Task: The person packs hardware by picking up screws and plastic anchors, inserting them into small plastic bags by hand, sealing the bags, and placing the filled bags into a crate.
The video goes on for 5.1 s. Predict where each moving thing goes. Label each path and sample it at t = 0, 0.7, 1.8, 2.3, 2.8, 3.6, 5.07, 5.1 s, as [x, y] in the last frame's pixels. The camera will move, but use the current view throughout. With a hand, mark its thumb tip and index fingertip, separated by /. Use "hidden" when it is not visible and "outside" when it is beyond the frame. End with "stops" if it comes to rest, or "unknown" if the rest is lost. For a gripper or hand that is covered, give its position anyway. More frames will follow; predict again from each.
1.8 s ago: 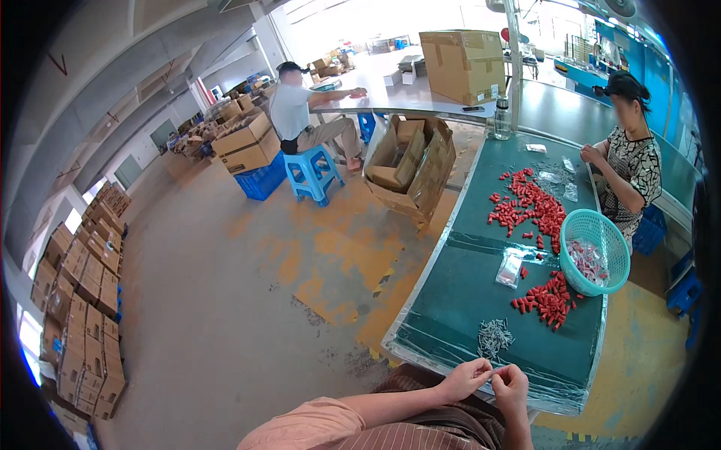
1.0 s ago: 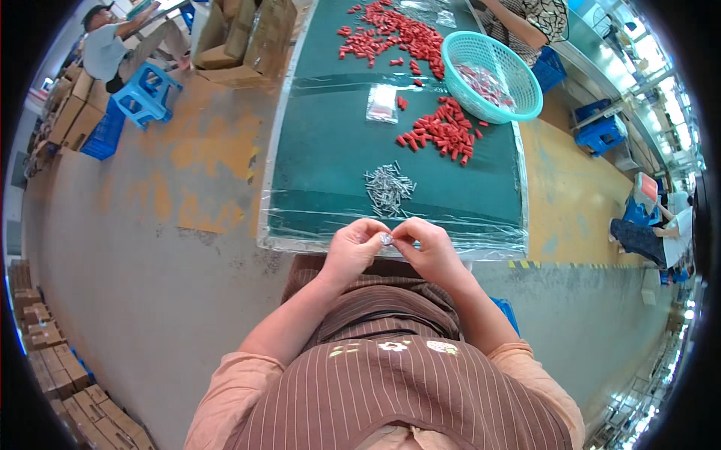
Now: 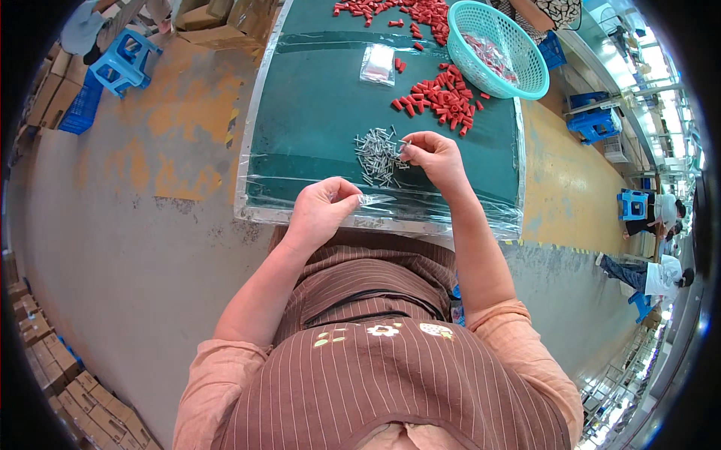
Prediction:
small clear plastic bag: [371, 201] [383, 187] [393, 179] [398, 167] [377, 163] [363, 150] [416, 188] [416, 188]
few silver screws: [402, 145] [412, 144] [393, 174] hidden hidden hidden hidden hidden
red plastic anchors: hidden hidden hidden hidden hidden [419, 115] [420, 183] [420, 183]
left hand: [360, 199]/[359, 198] [368, 187]/[366, 186] [389, 176]/[383, 176] [388, 165]/[384, 168] [367, 154]/[364, 162] [349, 152]/[346, 158] [414, 181]/[404, 182] [414, 181]/[404, 182]
right hand: [407, 149]/[405, 143] [417, 149]/[413, 144] [406, 179]/[402, 174] [423, 165]/[417, 153] [418, 139]/[416, 130] [421, 121]/[427, 115] [433, 195]/[433, 187] [432, 195]/[432, 187]

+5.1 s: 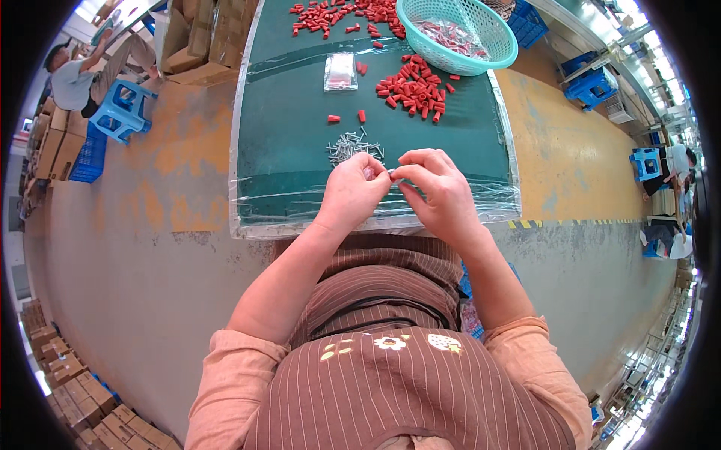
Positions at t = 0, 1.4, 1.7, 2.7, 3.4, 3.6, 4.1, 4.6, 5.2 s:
small clear plastic bag: [391, 181] [401, 187] [405, 191] hidden hidden hidden hidden hidden hidden
small clear plastic bag: hidden hidden hidden [422, 223] [405, 188] [406, 183] [410, 193] [411, 192] [403, 194]
red plastic anchors: [391, 175] [401, 189] hidden hidden hidden hidden hidden hidden hidden
left hand: [389, 175]/[381, 179] [396, 183]/[394, 183] [405, 189]/[402, 187] [427, 199]/[430, 191] [398, 189]/[402, 190] [395, 189]/[394, 195] [403, 197]/[401, 195] [404, 199]/[400, 198] [406, 202]/[401, 201]
right hand: [407, 186]/[404, 177] [415, 189]/[416, 188] [411, 192]/[413, 190] [432, 238]/[435, 226] [416, 194]/[415, 191] [408, 194]/[409, 192] [420, 193]/[418, 192] [425, 185]/[430, 179] [413, 198]/[411, 197]

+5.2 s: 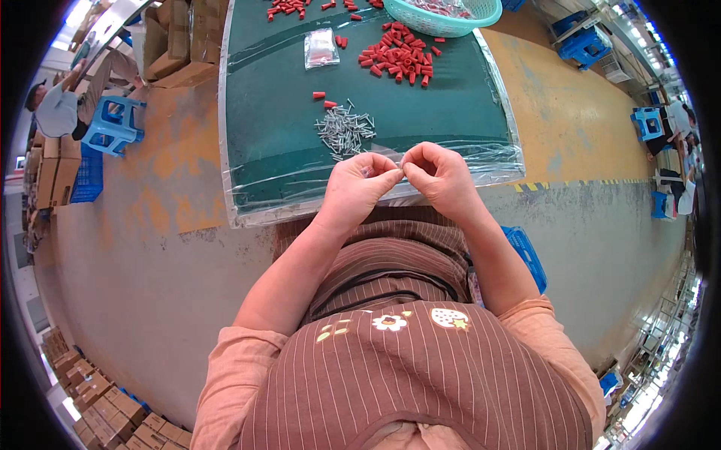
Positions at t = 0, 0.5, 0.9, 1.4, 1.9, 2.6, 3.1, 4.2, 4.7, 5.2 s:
small clear plastic bag: [398, 165] [371, 176] [352, 163] [340, 165] [337, 165] [344, 162] [372, 153] [378, 152] [356, 145] [355, 157]
few silver screws: hidden hidden hidden [371, 129] [356, 105] [368, 108] [370, 147] [375, 143] hidden hidden
left hand: [401, 174]/[396, 173] [372, 171]/[371, 176] [347, 170]/[346, 173] [334, 169]/[333, 172] [332, 170]/[331, 173] [338, 162]/[336, 166] [368, 150]/[364, 154] [377, 150]/[374, 150] [342, 144]/[341, 149] [346, 158]/[343, 160]
right hand: [408, 169]/[406, 168] [379, 185]/[378, 181] [375, 127]/[374, 123] [383, 118]/[381, 113] [361, 101]/[363, 98] [373, 111]/[369, 107] [384, 150]/[375, 147] [383, 142]/[378, 136] [393, 186]/[390, 180] [408, 177]/[407, 173]

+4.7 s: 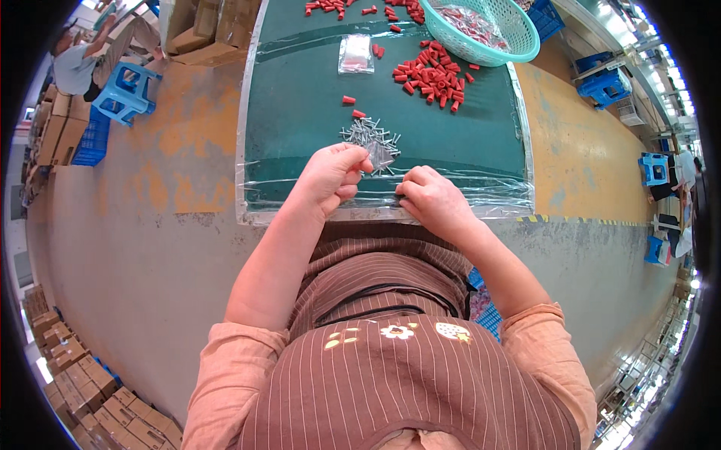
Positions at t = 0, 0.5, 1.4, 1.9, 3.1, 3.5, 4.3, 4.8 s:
small clear plastic bag: [380, 157] [376, 168] [360, 164] [328, 160] [319, 163] [335, 168] [394, 174] [409, 188]
red plastic anchor: [348, 100] [348, 100] [348, 100] [348, 100] hidden [393, 115] hidden hidden
left hand: [366, 154]/[365, 158] [367, 168]/[363, 169] [348, 165]/[348, 167] [321, 164]/[320, 165] [308, 165]/[308, 169] [323, 163]/[322, 167] [390, 170]/[385, 177] [408, 177]/[402, 181]
right hand: [409, 203]/[406, 196] [424, 196]/[423, 192] [409, 190]/[399, 173] outside [374, 112]/[373, 104] [397, 128]/[397, 119] [403, 185]/[404, 176] [423, 194]/[420, 187]

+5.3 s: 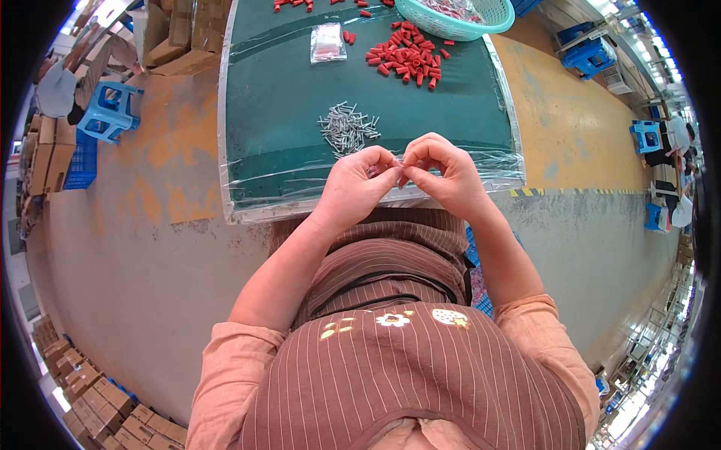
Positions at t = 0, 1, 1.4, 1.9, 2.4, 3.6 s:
small clear plastic bag: [401, 169] [387, 174] [382, 165] [380, 170] hidden hidden
left hand: [403, 172]/[401, 170] [376, 174]/[370, 177] [370, 167]/[367, 166] [373, 172]/[372, 169] [377, 168]/[381, 171] [395, 168]/[401, 157]
right hand: [409, 174]/[409, 167] [394, 175]/[396, 164] [392, 174]/[393, 157] [392, 179]/[393, 167] [514, 249]/[516, 244] [395, 191]/[400, 185]

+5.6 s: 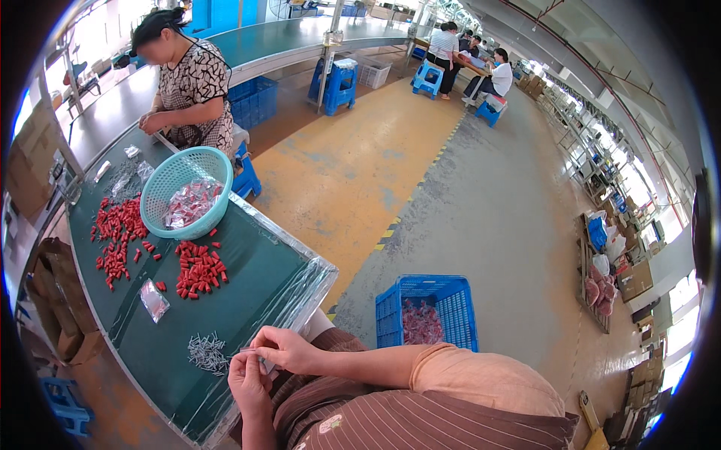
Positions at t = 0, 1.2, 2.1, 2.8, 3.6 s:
small clear plastic bag: [260, 362] [269, 341] [270, 352] [270, 356] [235, 380]
left hand: [250, 356]/[254, 356] [266, 346]/[268, 347] [272, 356]/[268, 358] [269, 361]/[269, 363] [234, 388]/[234, 389]
right hand: [256, 351]/[257, 349] [268, 330]/[259, 318] [274, 350]/[273, 347] [273, 352]/[273, 350] [240, 349]/[241, 345]

